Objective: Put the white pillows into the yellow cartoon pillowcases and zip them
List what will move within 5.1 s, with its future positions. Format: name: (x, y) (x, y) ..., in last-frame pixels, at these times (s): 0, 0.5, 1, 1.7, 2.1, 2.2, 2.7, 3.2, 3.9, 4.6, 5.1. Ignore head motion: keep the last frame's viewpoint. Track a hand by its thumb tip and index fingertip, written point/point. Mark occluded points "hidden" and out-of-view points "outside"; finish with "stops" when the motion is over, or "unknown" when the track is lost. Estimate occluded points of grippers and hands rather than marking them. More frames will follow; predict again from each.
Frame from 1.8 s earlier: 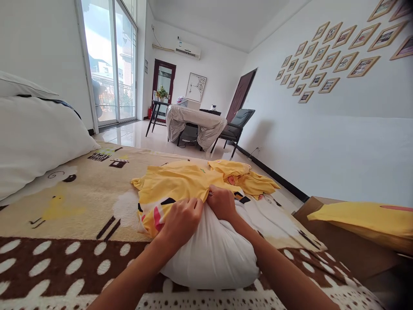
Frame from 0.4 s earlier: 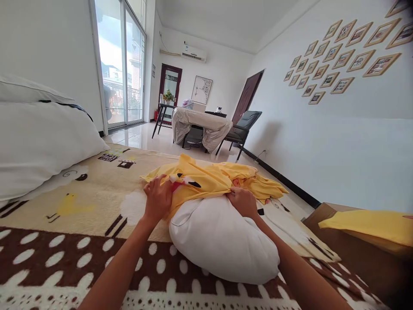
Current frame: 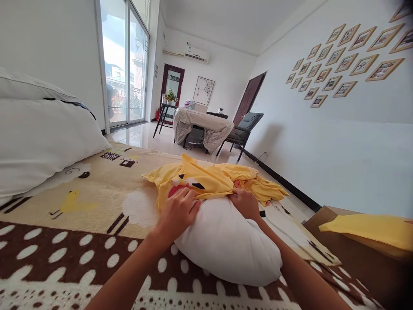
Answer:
white pillow with navy label: (226, 241) (221, 242) (233, 244) (235, 240) (243, 248) (242, 252) (225, 269) (239, 264) (256, 226) (237, 236) (274, 221)
yellow cartoon pillowcase: (192, 183) (189, 183) (197, 186) (199, 182) (199, 184) (199, 185) (198, 189) (200, 190) (203, 188) (212, 178) (214, 178)
left hand: (194, 201)/(193, 202) (193, 205)/(195, 207) (190, 230)/(201, 223) (194, 212)/(198, 209) (221, 227)/(217, 225) (215, 225)/(218, 225) (211, 221)/(210, 214) (203, 217)/(207, 218) (220, 219)/(221, 223) (196, 209)/(204, 197) (209, 218)/(214, 218)
right hand: (229, 193)/(230, 198) (223, 193)/(225, 199) (235, 194)/(235, 198) (240, 192)/(241, 203) (239, 194)/(240, 205) (235, 194)/(237, 206) (217, 206)/(225, 214) (286, 245)/(294, 216) (207, 212)/(200, 207) (247, 226)/(241, 217) (214, 215)/(211, 204)

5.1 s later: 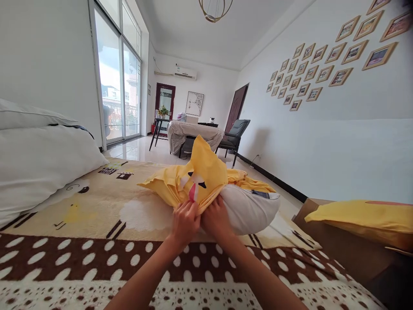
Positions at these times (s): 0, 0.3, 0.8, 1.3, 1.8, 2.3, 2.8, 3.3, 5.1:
white pillow with navy label: (245, 209) (246, 200) (219, 167) (181, 162) (191, 185) (176, 201) (89, 201) (192, 213) (176, 219)
yellow cartoon pillowcase: (196, 179) (199, 180) (167, 145) (121, 154) (126, 165) (120, 162) (192, 181) (264, 199) (227, 181)
left hand: (193, 212)/(197, 212) (194, 220)/(199, 221) (158, 194)/(159, 197) (127, 191)/(125, 190) (139, 189)/(131, 197) (119, 193)/(113, 205) unknown
right hand: (199, 211)/(196, 201) (206, 203)/(204, 200) (171, 186)/(169, 189) (134, 192)/(133, 197) (131, 220)/(133, 224) (191, 203)/(200, 187) (142, 193)/(154, 199) (185, 199)/(200, 200) (194, 224)/(187, 209)

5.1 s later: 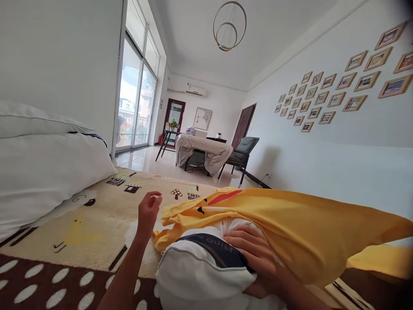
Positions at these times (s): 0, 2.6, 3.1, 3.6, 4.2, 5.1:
white pillow with navy label: (210, 267) (255, 252) (254, 246) (269, 272) (267, 264) (261, 283)
yellow cartoon pillowcase: (277, 222) (250, 211) (244, 205) (259, 222) (257, 216) (259, 227)
left hand: (165, 202)/(165, 202) (195, 228)/(205, 222) (181, 218)/(189, 215) (231, 257)/(231, 269) (219, 245)/(220, 260) (250, 282)/(244, 301)
right hand: (238, 281)/(223, 253) (205, 242)/(202, 228) (215, 234)/(210, 229) (213, 254)/(204, 250) (208, 245)/(200, 230) (292, 247)/(278, 238)

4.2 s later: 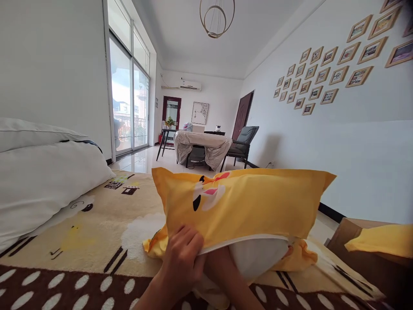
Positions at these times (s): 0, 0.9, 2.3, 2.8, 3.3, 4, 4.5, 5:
white pillow with navy label: (252, 257) (239, 278) (173, 264) (197, 262) (192, 200) (196, 203) (201, 212) (204, 212)
yellow cartoon pillowcase: (239, 208) (240, 220) (175, 205) (210, 204) (198, 240) (200, 259) (202, 266) (209, 271)
left hand: (199, 242)/(199, 257) (227, 278)/(219, 298) (104, 200)/(94, 201) (128, 196)/(120, 187) (169, 217)/(168, 204) (156, 210)/(157, 212) (173, 215)/(164, 231) (158, 219)/(153, 230)
right hand: (193, 242)/(185, 227) (274, 238)/(261, 230) (234, 223)/(229, 223) (263, 221)/(256, 224) (219, 224)/(219, 216) (236, 223)/(232, 225) (240, 221)/(243, 238) (278, 235)/(272, 252)

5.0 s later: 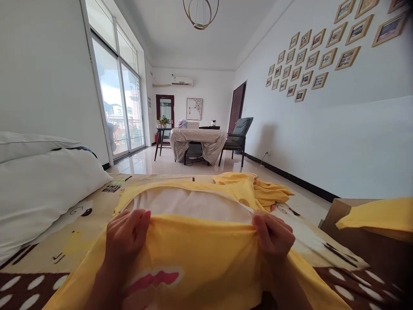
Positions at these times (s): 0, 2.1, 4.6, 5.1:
white pillow with navy label: (192, 205) (188, 287) outside outside
yellow cartoon pillowcase: (197, 258) (201, 219) (174, 222) (172, 220)
left hand: (149, 216)/(146, 227) (132, 233)/(131, 253) (52, 143)/outside (71, 166)/(33, 174)
right hand: (258, 219)/(256, 235) (249, 260)/(255, 269) (315, 144)/(315, 154) (309, 153)/(314, 164)

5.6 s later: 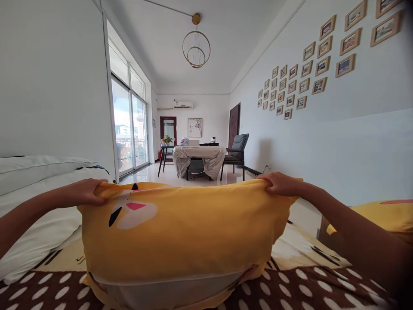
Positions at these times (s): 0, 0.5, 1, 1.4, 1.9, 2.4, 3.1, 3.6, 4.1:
white pillow with navy label: (174, 291) (171, 292) (175, 288) (175, 288) (174, 290) (175, 293) (168, 292) (167, 289) (165, 297)
yellow cartoon pillowcase: (181, 234) (180, 231) (175, 233) (181, 237) (180, 235) (180, 238) (178, 237) (174, 237) (175, 243)
right hand: (270, 190)/(267, 190) (260, 183)/(259, 185) (202, 191)/(202, 183) (203, 189)/(199, 189) (201, 196)/(193, 187) (202, 196)/(196, 192) (186, 205)/(189, 210) (192, 219)/(188, 221) (195, 217)/(193, 222)

